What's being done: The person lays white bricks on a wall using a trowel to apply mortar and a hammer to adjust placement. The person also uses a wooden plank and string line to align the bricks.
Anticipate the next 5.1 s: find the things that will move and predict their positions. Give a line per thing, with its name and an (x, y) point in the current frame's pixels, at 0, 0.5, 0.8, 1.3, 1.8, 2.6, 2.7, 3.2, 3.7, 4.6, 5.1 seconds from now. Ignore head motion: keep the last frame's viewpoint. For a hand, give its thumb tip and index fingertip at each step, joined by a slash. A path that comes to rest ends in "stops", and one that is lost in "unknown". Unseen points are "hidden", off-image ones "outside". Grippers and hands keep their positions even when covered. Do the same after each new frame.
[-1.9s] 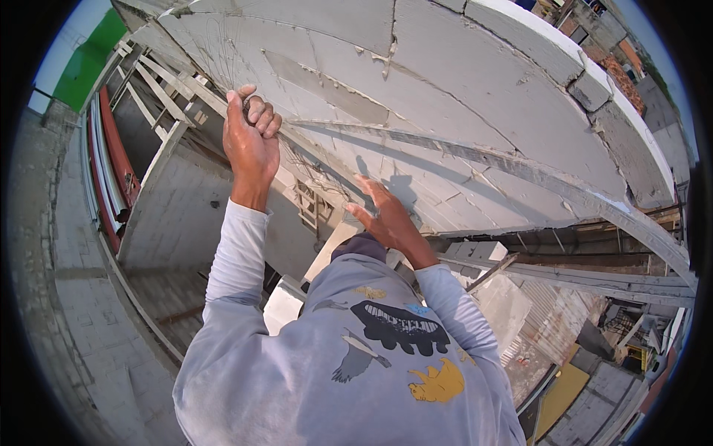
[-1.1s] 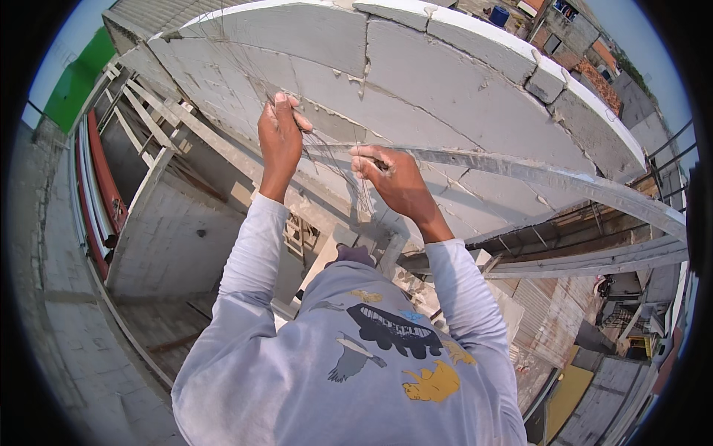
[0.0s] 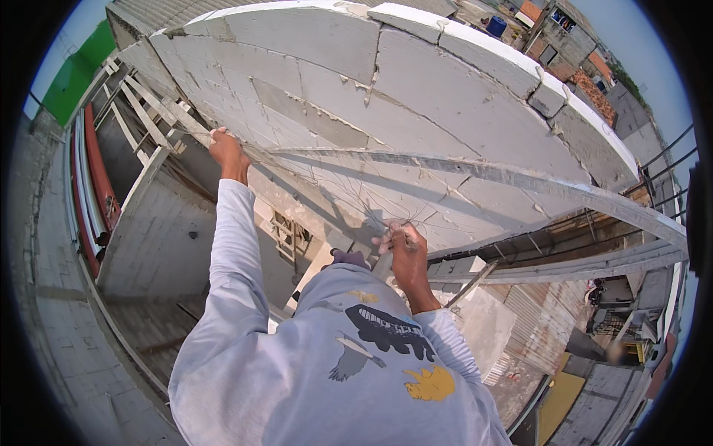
thin metal tie wire strands: (317, 190) (329, 214) (328, 223) (333, 227) (308, 161) (321, 162) (322, 165) (341, 181) (350, 190) (493, 348) (492, 350)
left hand: (215, 130)/(225, 126) (228, 145)/(233, 143) (219, 150)/(229, 147) (166, 126)/(178, 124) (290, 173)/(285, 176) (295, 174)/(290, 184) (295, 179)/(290, 187) (327, 205)/(325, 202) (341, 199)/(338, 189) (494, 334)/(479, 331) (481, 339)/(495, 312)
right hand: (395, 222)/(384, 224) (413, 245)/(411, 232) (417, 258)/(410, 244) (487, 268)/(482, 280) (420, 224)/(430, 209) (367, 170)/(372, 160) (364, 172)/(370, 164) (351, 171)/(360, 165) (472, 277)/(475, 277) (495, 366)/(488, 366) (488, 362)/(484, 357)

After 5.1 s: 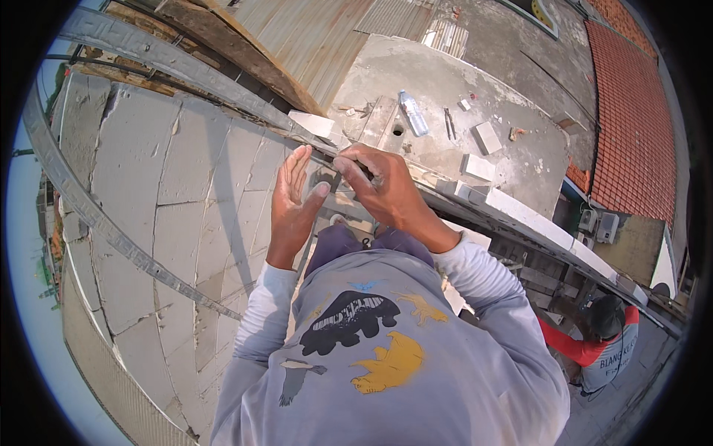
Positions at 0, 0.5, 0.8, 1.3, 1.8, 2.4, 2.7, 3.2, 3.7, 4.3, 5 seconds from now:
thin metal tie wire strands: (325, 163) (318, 200) (320, 152) (349, 228) (334, 229) (374, 191) (382, 203) hidden hidden (368, 160) (373, 181)
left hand: (312, 184)/(293, 147) (298, 197)/(303, 204) (249, 148)/(258, 158) (298, 209)/(296, 209) (322, 217)/(314, 223) (374, 182)/(373, 177) (378, 182)/(386, 164) unknown
right hand: (344, 165)/(342, 165) (332, 209)/(336, 203) (379, 202)/(373, 213) (399, 249)/(395, 253) (428, 181)/(432, 181) (453, 151)/(457, 147) (454, 151)/(457, 146) (462, 153)/(466, 149) (470, 156)/(474, 153) (472, 160)/(475, 159) (469, 160)/(483, 161)

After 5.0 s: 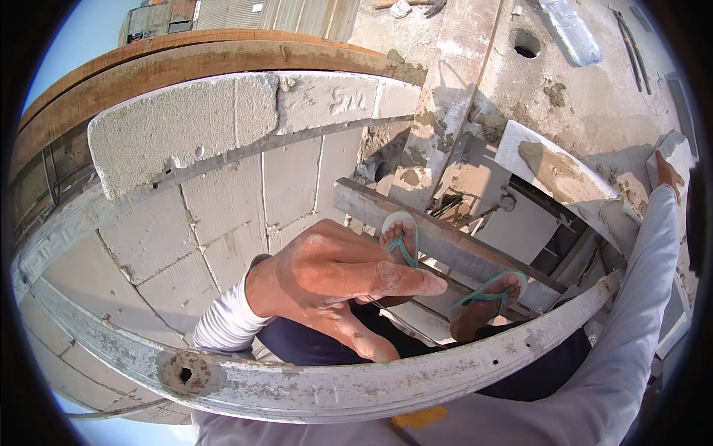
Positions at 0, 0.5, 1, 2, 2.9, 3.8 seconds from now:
thin metal tie wire strands: (401, 321) (327, 310) (302, 323) hidden hidden hidden
white lightweight brick: (672, 159) hidden hidden hidden (118, 92) (138, 164)
left hand: (390, 370)/(433, 284) (380, 286)/(439, 237) (310, 288)/(359, 231) (240, 202)/(253, 196) (306, 322)/(307, 305) (307, 346)/(308, 330)

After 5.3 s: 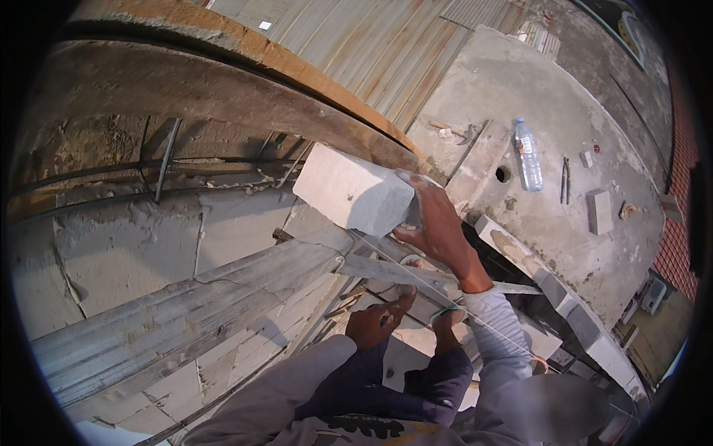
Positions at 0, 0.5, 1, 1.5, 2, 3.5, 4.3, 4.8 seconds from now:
thin metal tie wire strands: hidden hidden hidden hidden (416, 295) outside outside (460, 280)
white lightweight brick: (354, 191) (403, 208) (546, 208) (559, 217) (538, 213) (554, 209) stops
left hand: (395, 322)/(388, 316) (399, 320)/(392, 314) (400, 305)/(393, 300) (416, 287)/(411, 284) (403, 288)/(401, 284) outside outside (362, 404)/(386, 374)
right hand: (397, 232)/(405, 177) (440, 248)/(453, 194) (541, 231)/(559, 225) (554, 226)/(568, 226) (550, 222)/(557, 210) outside unknown

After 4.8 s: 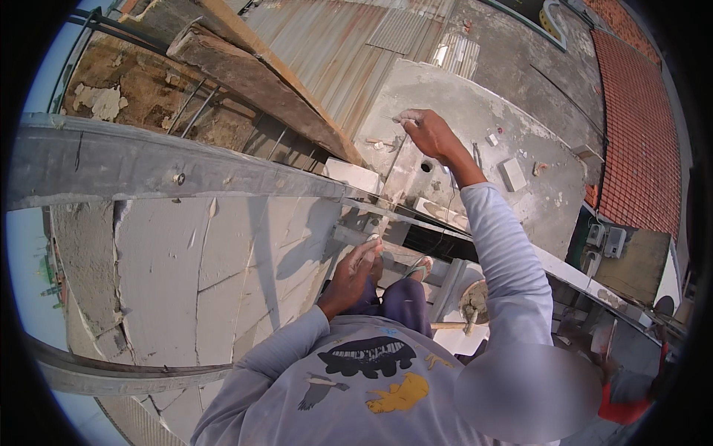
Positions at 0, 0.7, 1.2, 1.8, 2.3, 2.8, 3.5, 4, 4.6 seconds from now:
thin metal tie wire strands: (390, 178) (328, 139) hidden hidden hidden hidden hidden hidden hidden
left hand: (370, 257)/(376, 247) (299, 157)/(294, 148) (290, 138)/(294, 131) (284, 135)/(290, 129) (287, 130)/(293, 123) (285, 126)/(291, 122) (280, 120)/(290, 117) (290, 138)/(293, 136) (273, 124)/(278, 122)
right hand: (404, 120)/(400, 119) (348, 138)/(341, 133) (339, 132)/(336, 130) (336, 134)/(332, 130) (339, 128)/(335, 125) (338, 130)/(333, 129) (329, 122)/(328, 117) (330, 118)/(334, 108) (336, 116)/(343, 103)

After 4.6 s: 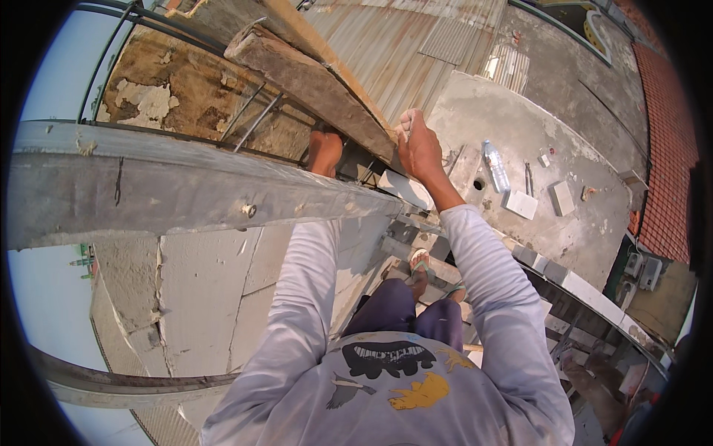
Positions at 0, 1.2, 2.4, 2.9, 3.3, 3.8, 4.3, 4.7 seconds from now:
left hand: (332, 133)/(336, 131) (339, 119)/(342, 122) (333, 129)/(341, 128) (333, 131)/(342, 131) (321, 130)/(330, 130) (327, 126)/(333, 128) (324, 129)/(332, 128) (339, 127)/(343, 134)
right hand: (399, 131)/(406, 118) (402, 140)/(400, 122) (396, 138)/(399, 118) (391, 135)/(396, 119) (388, 132)/(392, 122) (384, 131)/(390, 123) (386, 136)/(390, 137) (386, 133)/(390, 133)

